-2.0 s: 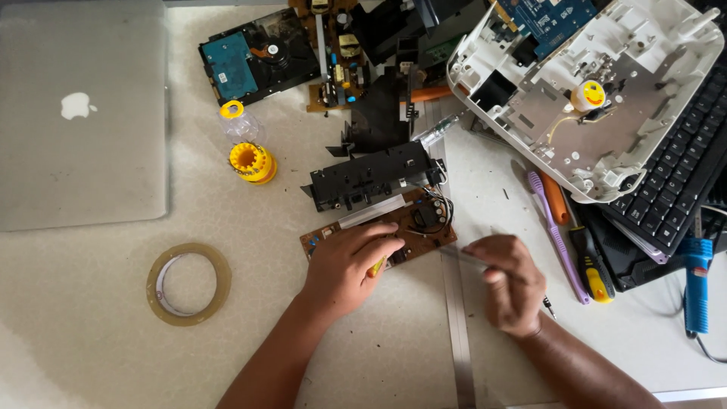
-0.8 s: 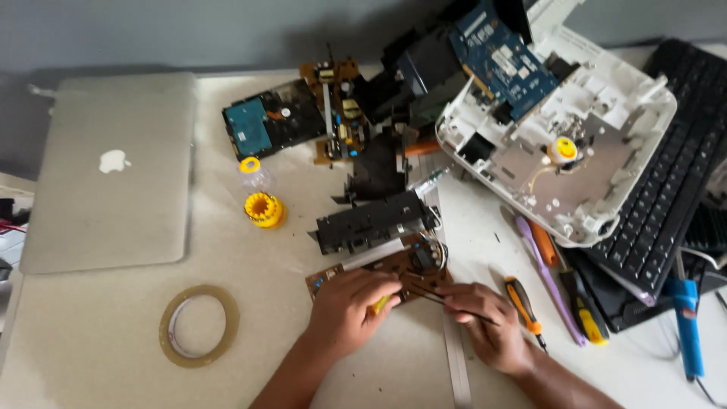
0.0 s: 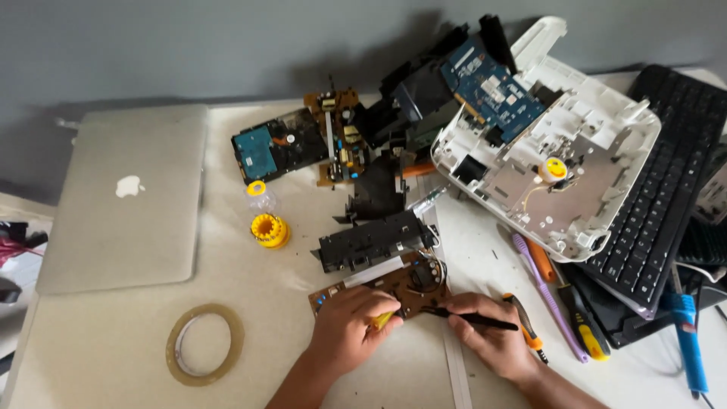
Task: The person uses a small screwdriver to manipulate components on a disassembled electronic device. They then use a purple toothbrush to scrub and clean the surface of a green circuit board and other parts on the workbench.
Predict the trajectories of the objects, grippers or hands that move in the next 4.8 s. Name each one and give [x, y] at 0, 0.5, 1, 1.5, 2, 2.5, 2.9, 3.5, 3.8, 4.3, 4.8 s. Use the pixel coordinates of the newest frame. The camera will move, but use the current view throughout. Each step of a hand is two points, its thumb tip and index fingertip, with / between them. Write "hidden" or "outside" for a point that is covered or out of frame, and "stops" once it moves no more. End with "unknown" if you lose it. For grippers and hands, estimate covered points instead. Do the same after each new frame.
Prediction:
purple toothbrush: [550, 298] [550, 298] [550, 298] [534, 267] [490, 293] [453, 294] [440, 298] [430, 334] [424, 345] [427, 350] [441, 314]
small yellow screwdriver: [383, 319] [380, 327] [376, 316] [326, 306] [409, 373] [443, 399] stops
black tweezers: [470, 318] [451, 335] [465, 339] [416, 347] stops
left hand: [401, 316]/[395, 307] [397, 317]/[400, 313] [390, 321]/[390, 306] [328, 299]/[344, 306] [427, 367]/[425, 366] [379, 299]/[372, 282] [359, 290]/[347, 272] [365, 285]/[355, 275] [368, 287]/[358, 274] [365, 286]/[359, 276] [363, 272]/[357, 261]
right hand: [452, 318]/[449, 312] [446, 331]/[445, 329] [455, 317]/[459, 318] [543, 294]/[552, 294] [495, 305]/[495, 302] [471, 317]/[465, 295] [466, 321]/[463, 309] [452, 386]/[444, 374] [430, 398]/[429, 380] outside/[432, 385] [455, 351]/[442, 335]

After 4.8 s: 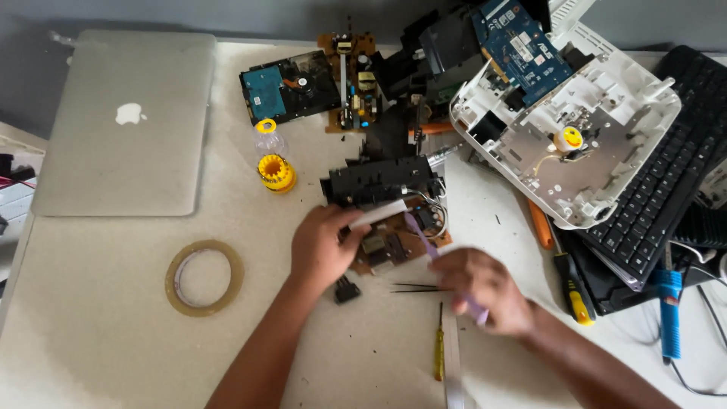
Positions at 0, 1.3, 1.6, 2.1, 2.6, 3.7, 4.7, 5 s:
purple toothbrush: [444, 266] [452, 198] [459, 198] [439, 201] [445, 198] [419, 255] [428, 286] [423, 289]
brown circuit board with heat sink: [386, 237] [381, 219] stops
left hand: [366, 226]/[360, 214] [361, 203]/[355, 193] [363, 202]/[356, 193] [364, 204]/[357, 194] [362, 202]/[356, 191] [363, 201]/[355, 191] stops
right hand: [455, 301]/[442, 287] [475, 189]/[476, 184] [481, 189]/[486, 180] [457, 192]/[458, 190] [468, 189]/[468, 184] [399, 283]/[409, 267] [412, 327]/[418, 299] [406, 330]/[412, 304]

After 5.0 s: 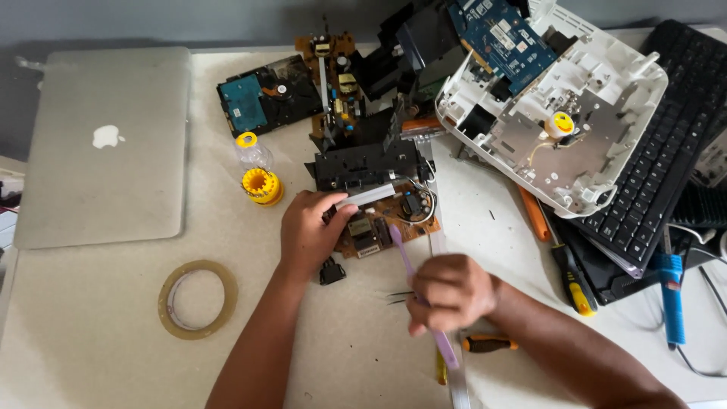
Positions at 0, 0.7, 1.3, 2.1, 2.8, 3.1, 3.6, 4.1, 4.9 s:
purple toothbrush: [423, 295] [424, 299] [402, 279] [416, 301] [416, 304] [391, 287] [409, 292] [417, 289] [420, 294]
right hand: [409, 336]/[414, 310] [423, 347]/[415, 315] [392, 315]/[397, 293] [407, 345]/[408, 308] [413, 349]/[408, 311] [382, 314]/[383, 298] [401, 317]/[402, 307] [402, 322]/[417, 305] [401, 324]/[417, 305]

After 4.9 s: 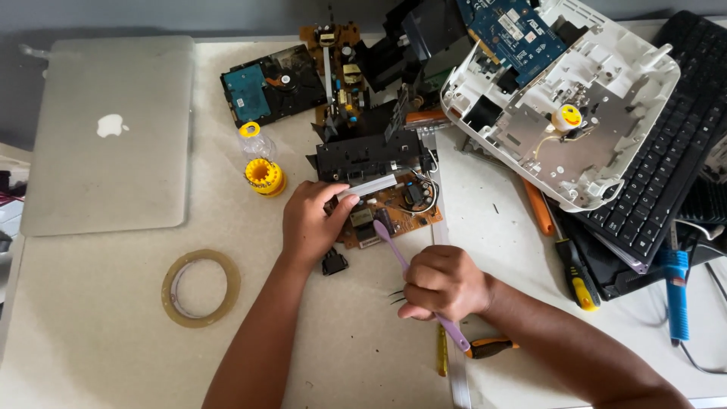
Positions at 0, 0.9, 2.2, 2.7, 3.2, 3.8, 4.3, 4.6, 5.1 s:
purple toothbrush: [420, 285] [428, 293] [447, 268] [446, 245] [451, 241] [430, 245] [419, 254] [458, 235] [459, 212]
brown circuit board with heat sink: [379, 209] [380, 209] [380, 212] [378, 211] [384, 195] [379, 192] [382, 193] [382, 194] [389, 211]
black tweezers: [398, 297] [398, 297] [417, 293] [434, 305] [434, 312] stops
left hand: [356, 195]/[346, 188] [356, 196]/[348, 186] [357, 195]/[348, 189] [360, 204]/[335, 195] [383, 207]/[357, 193] [356, 208]/[345, 174] [343, 201]/[340, 184] [336, 199]/[344, 190] [371, 233]/[368, 192]
right hand: [401, 314]/[418, 297] [418, 330]/[433, 304] [436, 305]/[439, 283] [436, 260]/[435, 259] [445, 268]/[437, 253] [425, 269]/[420, 258] [413, 283]/[414, 271] [463, 260]/[448, 252] [465, 237]/[449, 220]

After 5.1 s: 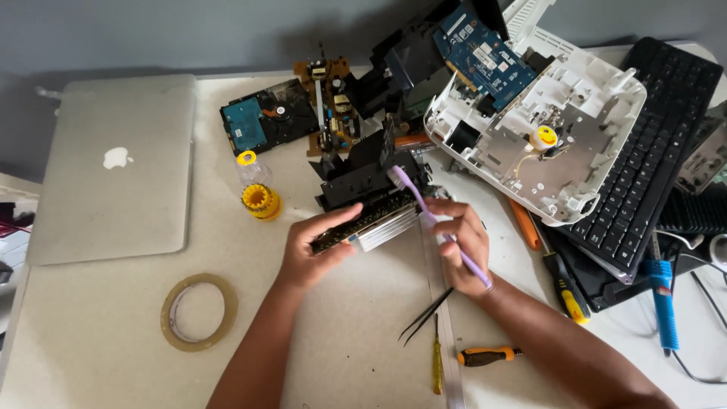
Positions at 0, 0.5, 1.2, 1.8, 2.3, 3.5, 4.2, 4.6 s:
purple toothbrush: [441, 226] [420, 259] [433, 248] [420, 251] [418, 248] [402, 260] [428, 238] [403, 264]
brown circuit board with heat sink: [375, 227] [377, 204] [374, 207] [370, 204] [369, 203] [373, 205] stops
black tweezers: [427, 315] [427, 315] [427, 315] [420, 330] [422, 331] [440, 336] stops
left hand: [358, 249]/[354, 210] [343, 222]/[355, 207] [337, 217]/[352, 203] [333, 216]/[348, 202] [332, 215]/[348, 201] [336, 216]/[350, 204] [335, 216]/[349, 203] [342, 222]/[351, 209]
right hand: [447, 249]/[432, 234] [419, 301]/[412, 269] [423, 282]/[418, 259] [410, 279]/[408, 268] [407, 281]/[410, 272] [396, 287]/[401, 283] [419, 259]/[419, 258] [402, 290]/[407, 278]

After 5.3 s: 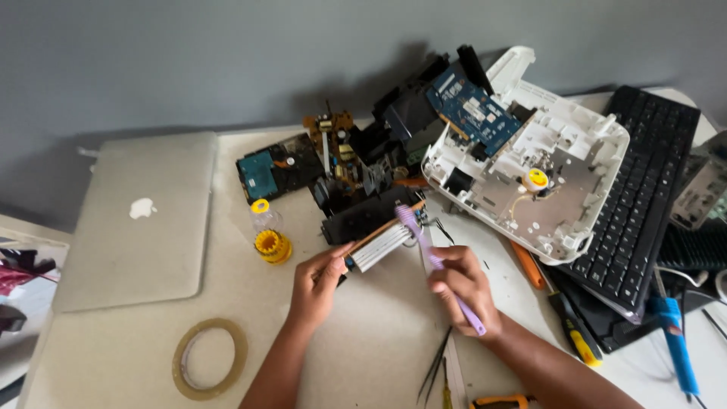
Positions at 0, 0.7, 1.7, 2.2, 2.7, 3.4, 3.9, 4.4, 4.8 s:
purple toothbrush: [440, 269] [422, 291] [421, 291] [433, 281] [446, 268] [411, 301] [413, 296] [412, 299] [406, 296]
right hand: [438, 287]/[430, 282] [431, 312]/[412, 281] [425, 301]/[412, 277] [434, 300]/[424, 302] [444, 284]/[432, 283] [411, 323]/[405, 318] [415, 321]/[411, 311] [416, 322]/[407, 316] [412, 320]/[405, 320]

